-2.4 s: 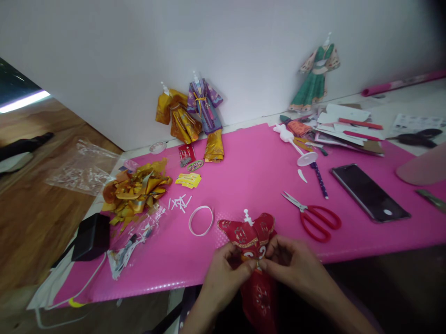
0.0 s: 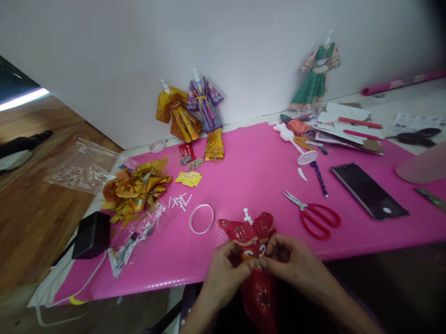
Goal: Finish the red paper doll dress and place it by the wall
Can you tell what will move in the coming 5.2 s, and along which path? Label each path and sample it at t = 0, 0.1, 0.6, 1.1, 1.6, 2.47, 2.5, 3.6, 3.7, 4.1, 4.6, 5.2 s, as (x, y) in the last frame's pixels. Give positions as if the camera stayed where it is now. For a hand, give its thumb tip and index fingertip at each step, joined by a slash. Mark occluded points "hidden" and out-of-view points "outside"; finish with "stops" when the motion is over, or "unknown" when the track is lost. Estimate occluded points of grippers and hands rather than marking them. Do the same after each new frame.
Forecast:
right hand: (258, 260)/(266, 260) (258, 260)/(265, 260) (258, 260)/(264, 259) (257, 261)/(263, 260) (263, 264)/(266, 269) (265, 262)/(263, 272) (265, 262)/(263, 272) (267, 258)/(267, 269) (268, 260)/(269, 270) (271, 261)/(269, 270) stops

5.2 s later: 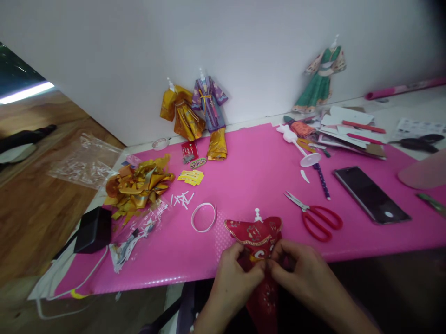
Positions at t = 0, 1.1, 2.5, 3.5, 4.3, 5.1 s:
right hand: (272, 262)/(273, 269) (272, 261)/(275, 271) (266, 257)/(270, 256) (263, 258)/(266, 255) (263, 260)/(267, 256) (266, 258)/(269, 259)

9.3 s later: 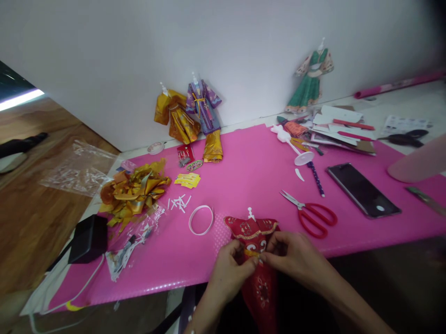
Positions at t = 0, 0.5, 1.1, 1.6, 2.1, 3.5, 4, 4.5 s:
right hand: (264, 255)/(268, 258) (266, 253)/(271, 259) (268, 256)/(268, 266) (270, 254)/(271, 265) (270, 257)/(272, 265) (237, 217)/(239, 223) (154, 215)/(159, 209) (151, 198)/(160, 199)

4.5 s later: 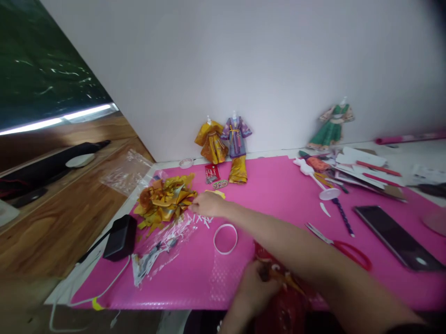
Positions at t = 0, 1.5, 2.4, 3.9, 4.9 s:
red paper doll dress: (284, 289) (274, 272) (271, 273) stops
red-handled scissors: (341, 248) (340, 250) (345, 298) (344, 294) (343, 287)
left hand: (286, 282)/(287, 273) (272, 265)/(264, 257) (271, 265)/(263, 255) (265, 263)/(259, 255) (269, 265)/(262, 260)
right hand: (192, 206)/(197, 209) (347, 260)/(341, 246) (352, 305)/(337, 280) (346, 294)/(334, 278) (347, 291)/(336, 278)

